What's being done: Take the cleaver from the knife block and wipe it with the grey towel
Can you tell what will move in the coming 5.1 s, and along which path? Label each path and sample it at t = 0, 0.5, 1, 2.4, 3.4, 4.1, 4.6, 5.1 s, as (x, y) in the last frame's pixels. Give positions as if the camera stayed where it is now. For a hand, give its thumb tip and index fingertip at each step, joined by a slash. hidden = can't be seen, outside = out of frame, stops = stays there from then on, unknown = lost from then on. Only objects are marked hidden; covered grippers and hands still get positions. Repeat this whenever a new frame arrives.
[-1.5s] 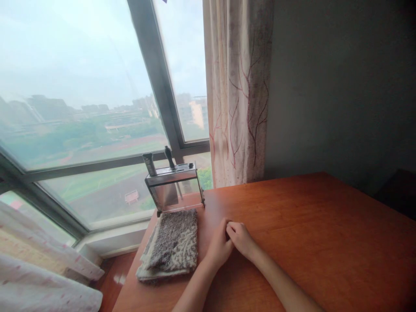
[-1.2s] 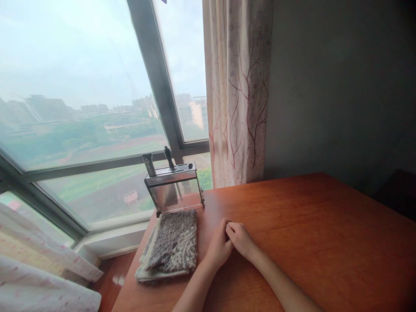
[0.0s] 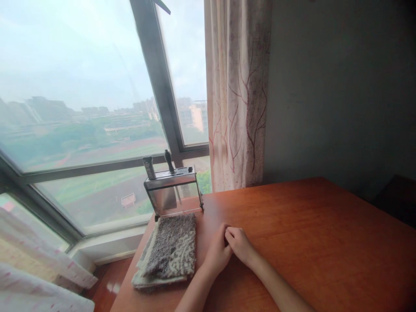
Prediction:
grey patterned towel: (169, 251) (169, 251) (169, 251) (169, 251) (169, 251) (170, 249) (187, 255) (223, 251)
left hand: (232, 244)/(234, 235) (231, 244)/(233, 235) (232, 243)/(233, 235) (232, 244)/(234, 235) (231, 244)/(234, 234) (178, 236)/(178, 225) (197, 246)/(195, 229) (231, 245)/(224, 226)
right hand: (226, 232)/(230, 242) (226, 231)/(230, 242) (226, 231)/(230, 242) (226, 231)/(230, 242) (225, 230)/(228, 243) (223, 236)/(226, 249) (224, 233)/(226, 247) (235, 222)/(236, 225)

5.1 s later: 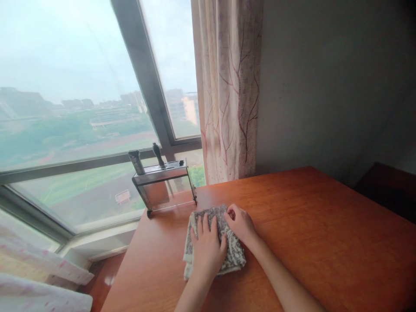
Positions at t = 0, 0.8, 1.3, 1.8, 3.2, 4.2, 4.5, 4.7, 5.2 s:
grey patterned towel: (214, 241) (217, 238) (217, 238) (217, 238) (219, 237) (225, 238) stops
clear and steel knife block: (165, 187) (165, 187) (166, 187) (192, 186) (212, 183) stops
black-handled steel cleaver: (146, 185) (146, 185) (149, 185) (177, 184) (197, 180) (197, 180) (197, 180) (197, 180) (197, 174)
left hand: (222, 235)/(216, 218) (145, 197)/(131, 191) (154, 197)/(146, 187) (175, 201)/(171, 185) (202, 218)/(198, 222) (189, 201)/(190, 206) (187, 166)/(183, 161) (194, 161)/(191, 159) (195, 151)/(193, 155)
right hand: (227, 213)/(228, 216) (229, 203)/(226, 198) (190, 195)/(189, 180) (215, 191)/(215, 179) (231, 211)/(231, 204) (232, 214)/(233, 215) stops

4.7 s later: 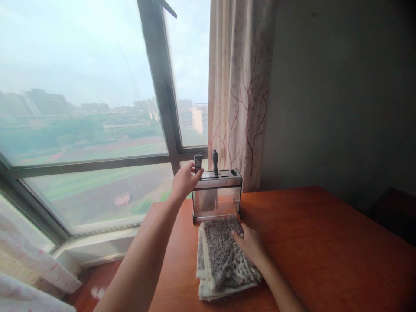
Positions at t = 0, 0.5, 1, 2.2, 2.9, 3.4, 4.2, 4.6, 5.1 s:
grey patterned towel: (226, 257) (226, 257) (227, 258) (237, 249) (226, 258) (224, 275) (226, 262) (222, 275) (227, 260)
black-handled steel cleaver: (202, 191) (203, 185) (196, 144) (216, 256) (200, 259) (201, 266) (207, 247) (194, 238) (210, 246)
left hand: (202, 172)/(199, 169) (203, 162)/(201, 165) (189, 114)/(190, 121) (195, 212)/(195, 219) (184, 212)/(186, 219) (195, 215)/(196, 223) (208, 224)/(213, 222) (191, 216)/(195, 213) (213, 225)/(216, 219)
right hand: (235, 231)/(235, 233) (234, 231)/(236, 232) (234, 231)/(236, 234) (237, 227)/(228, 236) (229, 231)/(218, 232) (211, 257)/(208, 239) (218, 239)/(218, 231) (210, 255)/(210, 240) (221, 239)/(220, 230)

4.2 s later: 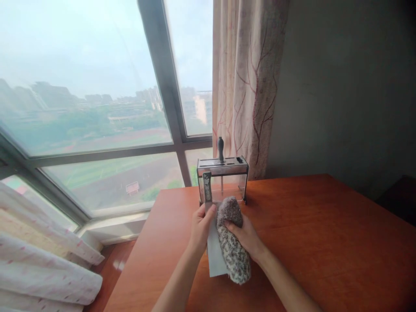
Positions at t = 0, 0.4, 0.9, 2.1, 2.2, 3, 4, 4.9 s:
grey patterned towel: (233, 242) (229, 253) (234, 240) (236, 238) (236, 238) (230, 252) (231, 244) (236, 249)
black-handled steel cleaver: (214, 229) (201, 221) (216, 228) (217, 229) (218, 229) (203, 223) (212, 231) (213, 228)
left hand: (215, 208)/(219, 207) (197, 200)/(202, 198) (219, 209)/(222, 204) (219, 209)/(223, 203) (220, 210)/(224, 203) (194, 200)/(201, 201) (210, 209)/(215, 214) (210, 206)/(215, 206)
right hand: (225, 222)/(224, 215) (217, 236)/(216, 222) (227, 221)/(226, 214) (230, 217)/(227, 211) (231, 216)/(228, 211) (220, 232)/(217, 223) (224, 223)/(224, 220) (225, 227)/(222, 224)

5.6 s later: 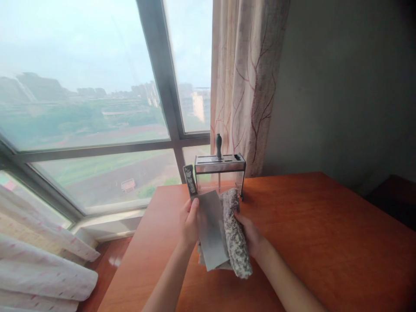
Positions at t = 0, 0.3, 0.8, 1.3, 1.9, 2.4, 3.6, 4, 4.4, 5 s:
grey patterned towel: (235, 234) (238, 230) (230, 241) (235, 242) (234, 234) (229, 253) (226, 252) (226, 237) (251, 218) (235, 229)
black-handled steel cleaver: (208, 220) (207, 219) (210, 222) (217, 227) (218, 228) (202, 216) (198, 213) (195, 202) (210, 205) (198, 197)
left hand: (201, 201)/(206, 205) (195, 198)/(202, 200) (203, 203)/(206, 211) (213, 207)/(216, 214) (216, 209)/(213, 220) (194, 199)/(200, 202) (186, 199)/(192, 201) (181, 197)/(186, 207) (213, 205)/(212, 217) (201, 199)/(204, 213)
right hand: (231, 212)/(222, 218) (236, 207)/(223, 221) (220, 226)/(218, 222) (226, 220)/(223, 220) (228, 212)/(222, 210) (219, 227)/(215, 228) (218, 229)/(214, 227) (229, 212)/(223, 211) (257, 195)/(238, 194) (244, 206)/(234, 208)

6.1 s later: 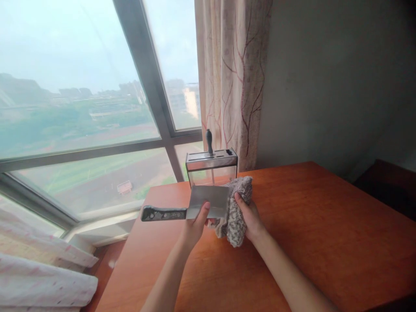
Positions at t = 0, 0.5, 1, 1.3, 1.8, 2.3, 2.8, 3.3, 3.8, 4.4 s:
grey patterned towel: (236, 212) (238, 211) (236, 215) (232, 222) (241, 219) (238, 222) (243, 211) (241, 209) (237, 214) (242, 208)
black-handled steel cleaver: (198, 205) (200, 204) (199, 199) (196, 198) (202, 200) (200, 199) (200, 199) (191, 195) (194, 197) (202, 200)
left hand: (209, 203)/(209, 216) (210, 203)/(209, 216) (198, 199)/(200, 208) (193, 197)/(197, 209) (199, 199)/(197, 208) (197, 197)/(197, 210) (196, 198)/(199, 209) (188, 195)/(190, 204) (194, 198)/(198, 209) (205, 200)/(206, 210)
right hand: (237, 196)/(232, 193) (247, 189)/(224, 188) (240, 193)/(224, 192) (237, 199)/(224, 199) (245, 193)/(227, 194) (242, 200)/(227, 196) (249, 190)/(231, 189) (250, 191)/(237, 189) (245, 197)/(235, 197) (250, 190)/(239, 188)

